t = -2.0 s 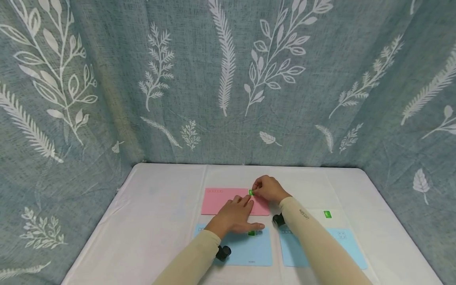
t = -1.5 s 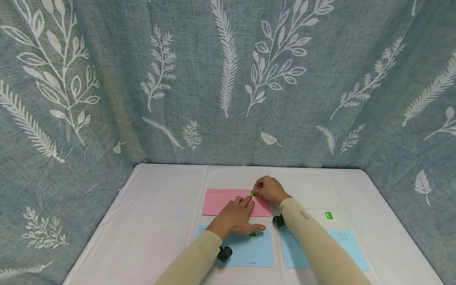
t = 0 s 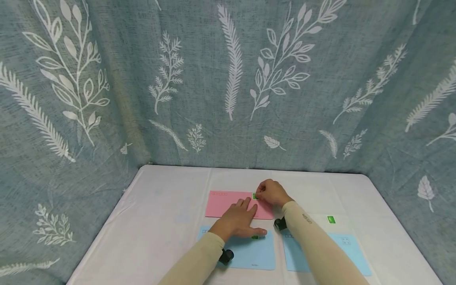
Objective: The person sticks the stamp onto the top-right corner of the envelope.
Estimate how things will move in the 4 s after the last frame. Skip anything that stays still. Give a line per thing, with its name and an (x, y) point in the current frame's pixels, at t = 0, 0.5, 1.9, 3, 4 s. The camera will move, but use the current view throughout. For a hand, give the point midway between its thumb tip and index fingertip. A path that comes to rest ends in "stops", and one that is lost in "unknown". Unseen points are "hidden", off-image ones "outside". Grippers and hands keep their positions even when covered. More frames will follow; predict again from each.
right hand: (247, 194) (247, 193) (286, 192) (319, 214) (323, 217)

